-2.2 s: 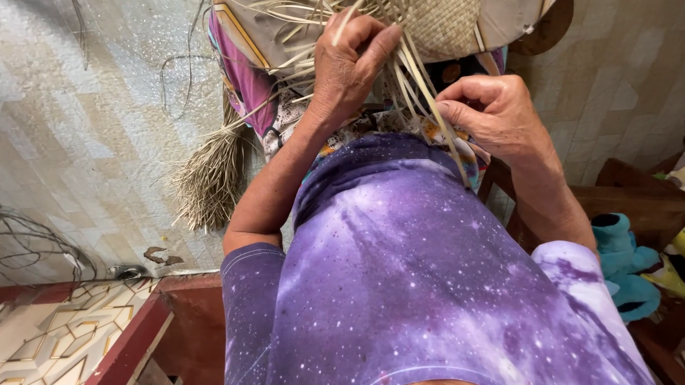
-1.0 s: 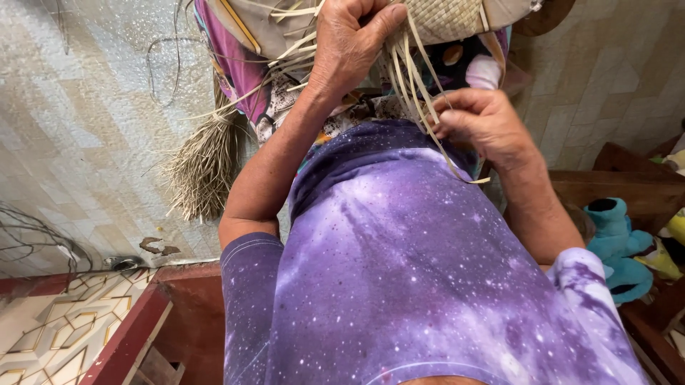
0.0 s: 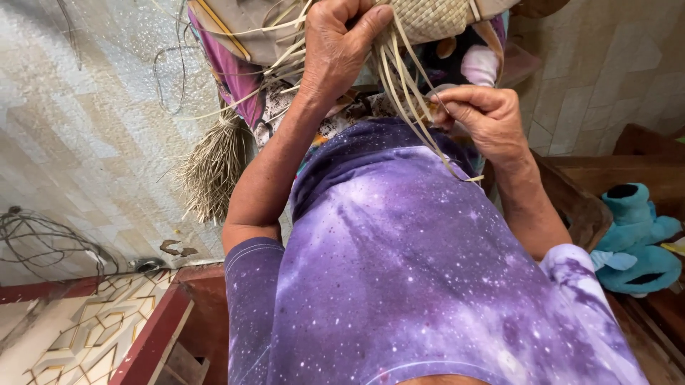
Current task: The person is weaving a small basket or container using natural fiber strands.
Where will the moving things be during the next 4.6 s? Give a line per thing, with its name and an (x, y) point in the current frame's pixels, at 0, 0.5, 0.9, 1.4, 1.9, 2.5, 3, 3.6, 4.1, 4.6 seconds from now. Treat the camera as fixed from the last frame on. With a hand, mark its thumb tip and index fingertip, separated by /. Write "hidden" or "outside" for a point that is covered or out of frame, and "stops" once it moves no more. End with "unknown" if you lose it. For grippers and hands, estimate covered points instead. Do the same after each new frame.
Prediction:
partly woven straw basket with loose strands: (422, 14) (419, 16) (424, 12) (422, 10) outside outside outside outside outside outside
left hand: (389, 9)/(358, 36) (386, 9)/(359, 35) (388, 5)/(359, 31) (391, 10)/(366, 34) (391, 3)/(373, 23) (370, 17)/(366, 23) (369, 24)/(371, 25) (370, 22)/(382, 22) (378, 28)/(380, 33) (379, 38)/(376, 45)
right hand: (445, 104)/(438, 95) (426, 113)/(424, 114) (427, 131)/(426, 106) (428, 113)/(433, 117) (463, 130)/(471, 133) (421, 40)/outside (417, 36)/outside (369, 59)/(369, 59) (389, 57)/(390, 60) (396, 24)/outside

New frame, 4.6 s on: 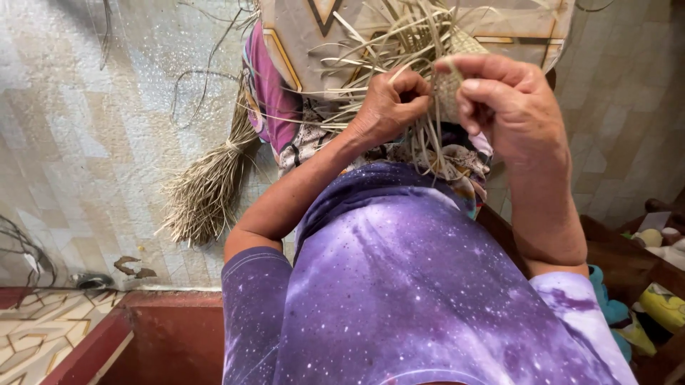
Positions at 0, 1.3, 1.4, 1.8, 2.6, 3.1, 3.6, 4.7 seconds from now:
partly woven straw basket with loose strands: (447, 53) (463, 68) (463, 66) (450, 62) (439, 52) (441, 65) (448, 65) (443, 52)
left hand: (425, 99)/(423, 104) (437, 104)/(431, 106) (435, 106)/(431, 108) (428, 98)/(427, 103) (424, 87)/(411, 98) (425, 89)/(411, 96) (426, 91)/(405, 94) (422, 76)/(421, 69)
right hand: (459, 89)/(445, 63) (449, 121)/(448, 125) (451, 117)/(436, 115) (445, 96)/(444, 75) (431, 88)/(437, 91) (530, 89)/(459, 114) (425, 118)/(432, 136) (439, 95)/(429, 80)

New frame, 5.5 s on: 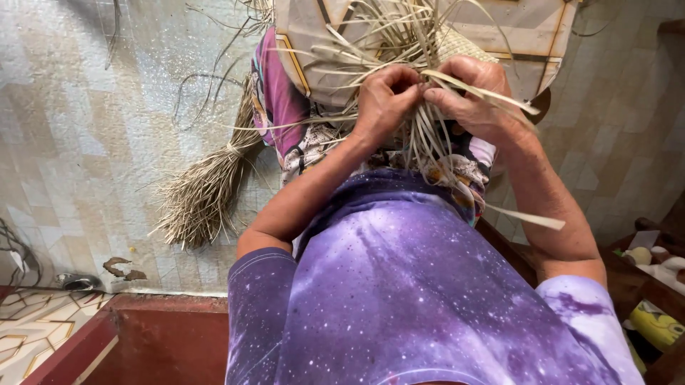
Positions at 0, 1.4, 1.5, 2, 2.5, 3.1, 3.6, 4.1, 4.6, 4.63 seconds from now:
partly woven straw basket with loose strands: (447, 51) (435, 65) (435, 65) (436, 78) (443, 75) (446, 75) (449, 55) (448, 68) (455, 77) (456, 76)
left hand: (425, 87)/(418, 89) (405, 90)/(396, 91) (400, 91)/(397, 90) (409, 105)/(415, 109) (412, 87)/(413, 88) (414, 87)/(416, 89) (411, 99)/(419, 97) (417, 97)/(422, 98) (428, 103)/(428, 106) (429, 104)/(428, 107)
right hand: (425, 95)/(433, 92) (451, 110)/(475, 48) (451, 111)/(472, 49) (458, 120)/(477, 51) (517, 108)/(521, 96) (484, 170)/(477, 147) (413, 98)/(414, 86) (421, 117)/(425, 116) (438, 126)/(439, 126) (441, 128)/(439, 128)

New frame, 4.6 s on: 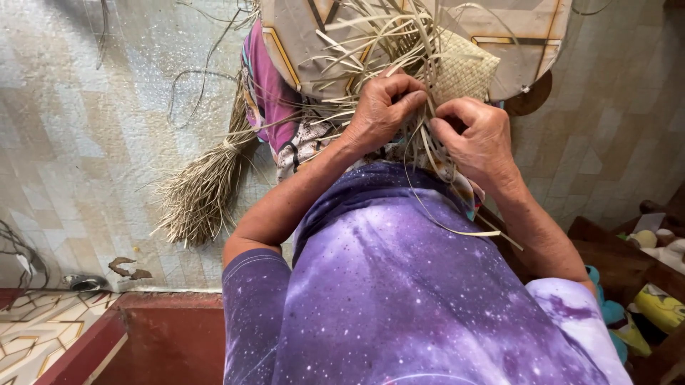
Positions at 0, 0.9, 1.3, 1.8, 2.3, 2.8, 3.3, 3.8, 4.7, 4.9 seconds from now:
partly woven straw basket with loose strands: (452, 64) (449, 59) (454, 70) (446, 60) (432, 55) (427, 65) (436, 71) (435, 66) (429, 55) (429, 63)
left hand: (425, 94)/(424, 97) (425, 101)/(426, 106) (432, 96)/(430, 101) (421, 97)/(416, 102) (415, 94)/(411, 100) (409, 89)/(401, 98) (416, 89)/(406, 98) (422, 92)/(408, 86) (407, 96)/(398, 87) (407, 89)/(394, 92)
right hand: (437, 119)/(436, 119) (424, 102)/(425, 90) (442, 119)/(443, 116) (445, 102)/(423, 85) (426, 84)/(421, 82) (410, 67)/(415, 69) (517, 119)/(464, 133) (428, 96)/(433, 79) (424, 100)/(405, 89) (412, 96)/(418, 93)

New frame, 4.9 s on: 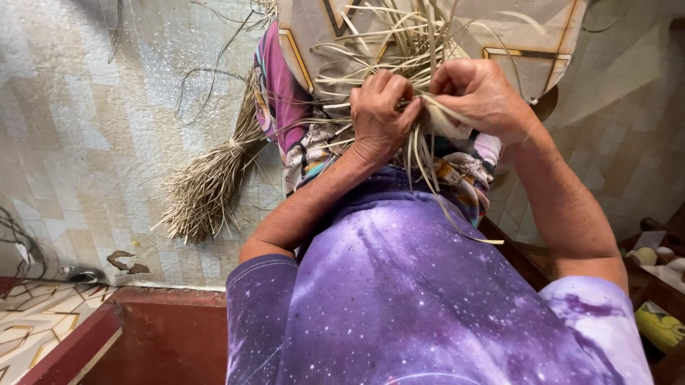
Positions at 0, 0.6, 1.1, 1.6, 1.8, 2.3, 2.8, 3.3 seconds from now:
partly woven straw basket with loose strands: (443, 71) (453, 85) (466, 64) (456, 64) (455, 65) (454, 76) (454, 61) (451, 73)
left hand: (419, 95)/(406, 98) (434, 90)/(407, 108) (415, 147)/(410, 156) (425, 88)/(414, 86) (419, 90)/(415, 89) (425, 102)/(428, 103) (428, 103)/(429, 107) (430, 108)/(432, 112)
right hand: (425, 102)/(431, 99) (454, 112)/(462, 74) (465, 116)/(509, 40) (463, 115)/(495, 40) (463, 115)/(494, 41) (464, 111)/(476, 76) (429, 98)/(427, 86) (436, 105)/(446, 105)

